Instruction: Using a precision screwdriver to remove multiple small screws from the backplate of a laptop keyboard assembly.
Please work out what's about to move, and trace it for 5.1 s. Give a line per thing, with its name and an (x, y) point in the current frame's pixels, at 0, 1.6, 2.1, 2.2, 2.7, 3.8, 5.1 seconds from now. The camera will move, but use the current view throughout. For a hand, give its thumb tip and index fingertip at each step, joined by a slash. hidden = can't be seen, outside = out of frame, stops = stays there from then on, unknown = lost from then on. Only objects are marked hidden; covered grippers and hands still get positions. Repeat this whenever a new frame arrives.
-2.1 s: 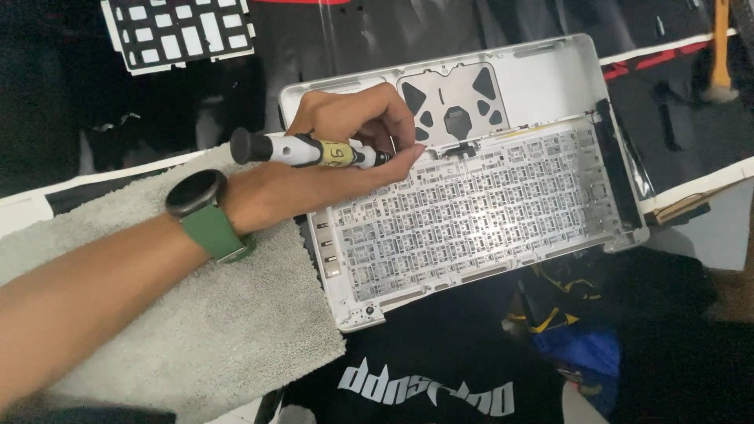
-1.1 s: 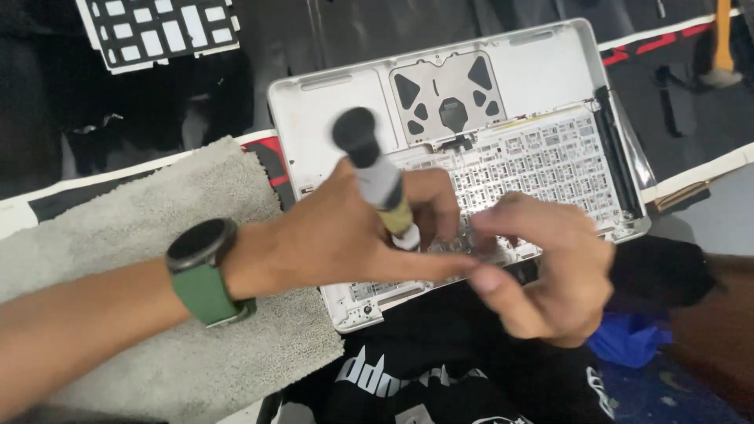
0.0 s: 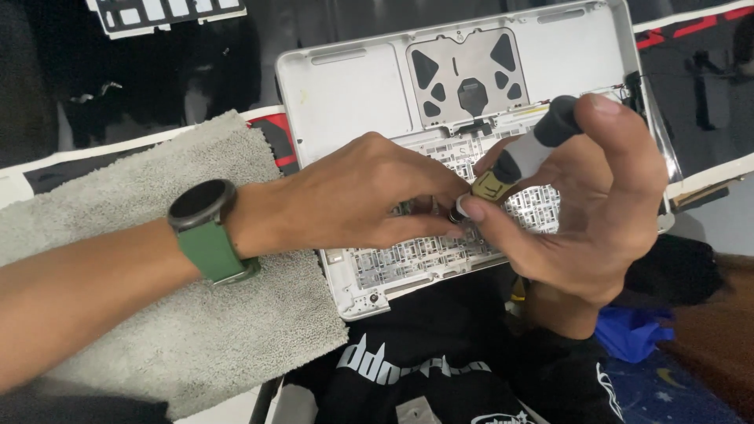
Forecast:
black and white precision screwdriver with yellow label: (490, 187) (473, 225) (475, 233) (474, 234) (477, 239) (366, 238) (378, 234)
left hand: (460, 239)/(466, 218) (446, 254)/(471, 228) (446, 250)/(466, 229) (446, 250)/(467, 235) (448, 247)/(469, 241) (425, 204)/(442, 221) (433, 190)/(418, 226)
right hand: (468, 189)/(593, 113) (494, 245)/(491, 193) (497, 241)/(556, 214) (470, 256)/(552, 221) (520, 245)/(550, 224) (451, 234)/(457, 194) unknown

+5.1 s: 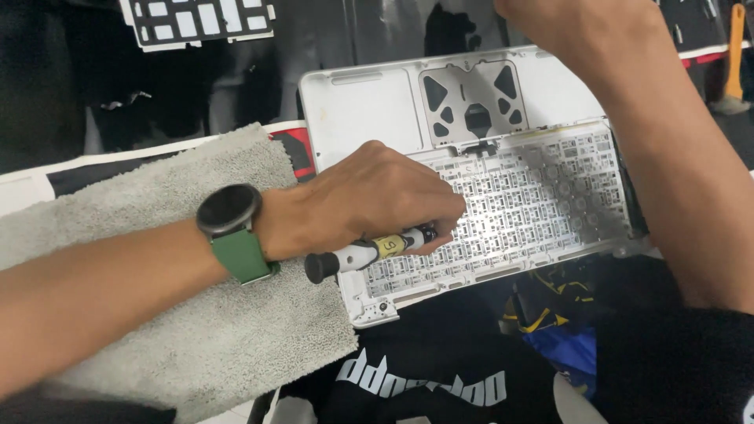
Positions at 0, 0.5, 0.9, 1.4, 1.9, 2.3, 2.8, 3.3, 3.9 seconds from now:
black and white precision screwdriver with yellow label: (390, 246) (392, 250) (388, 203) (405, 161) (615, 167) (669, 189) (701, 206) (752, 258) (677, 256)
left hand: (442, 207)/(429, 239) (443, 207)/(434, 241) (460, 219)/(455, 216) (453, 225)/(450, 192) (416, 163)/(419, 153) (420, 164)/(425, 156) (421, 165)/(437, 153) (420, 216)/(430, 157) (420, 282)/(448, 213)

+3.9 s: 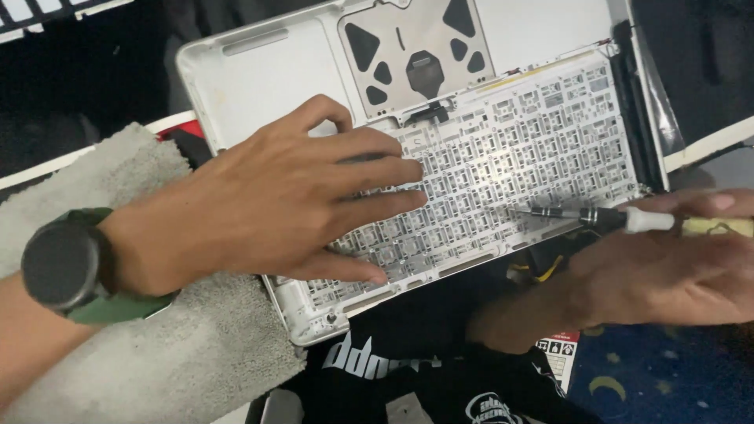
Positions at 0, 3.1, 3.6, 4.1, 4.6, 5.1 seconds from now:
black and white precision screwdriver with yellow label: (714, 227) (513, 211) (476, 224) (470, 222) (477, 221) (453, 242)
left hand: (385, 283)/(414, 194) (362, 276)/(380, 178) stops
right hand: (748, 247)/(704, 202) (504, 198)/(519, 195) (524, 217)/(634, 288) (516, 218)/(627, 277) (525, 224)/(653, 262) (462, 283)/(450, 207)

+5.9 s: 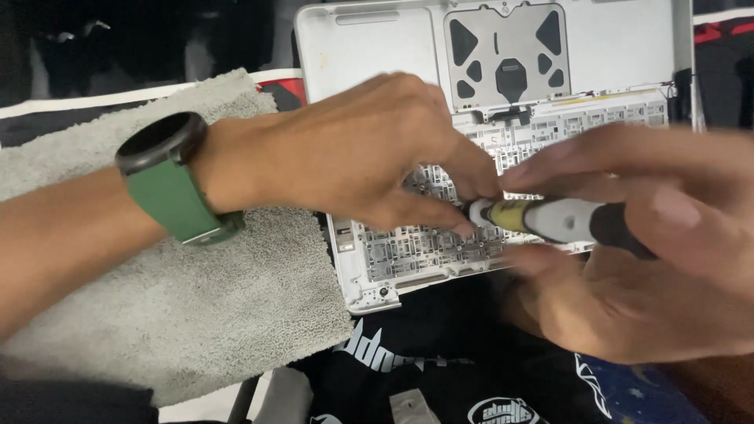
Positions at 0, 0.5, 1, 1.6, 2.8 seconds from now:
left hand: (472, 243)/(497, 213) (470, 245)/(502, 211) (470, 250)/(475, 202) stops
right hand: (510, 254)/(660, 198) (550, 227)/(640, 207) (499, 247)/(621, 208) (496, 271)/(591, 217) (598, 216)/(617, 192)

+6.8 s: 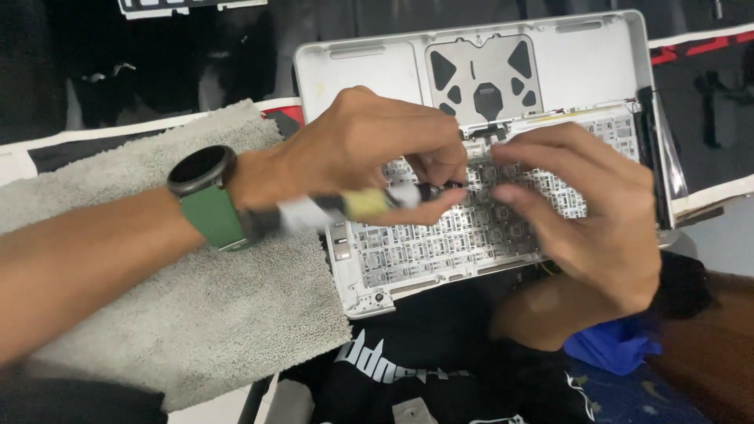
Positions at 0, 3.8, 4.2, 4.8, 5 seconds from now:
black and white precision screwdriver with yellow label: (365, 204) (368, 72) (380, 80) (466, 84) (471, 95)
left hand: (465, 202)/(445, 184) (463, 164)/(416, 142) (465, 171)/(439, 91) (463, 180)/(459, 142) (465, 181)/(464, 142)

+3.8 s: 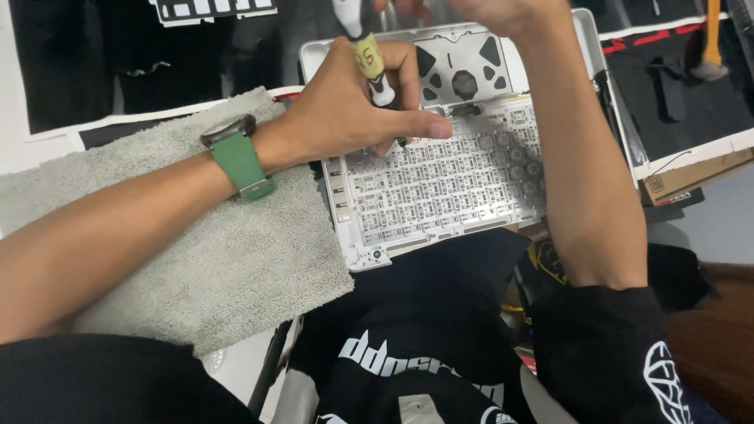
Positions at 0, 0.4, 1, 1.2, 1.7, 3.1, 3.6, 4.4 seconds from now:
black and white precision screwdriver with yellow label: (369, 57) (378, 64) (448, 61) (453, 73) (472, 86) (555, 201) (552, 199) (541, 189)
left hand: (450, 129)/(410, 116) (452, 134)/(428, 74) (451, 141)/(446, 112) (453, 145)/(450, 112) (453, 146)/(459, 121) (412, 119)/(434, 133) (401, 94)/(426, 107) (406, 103)/(428, 117)

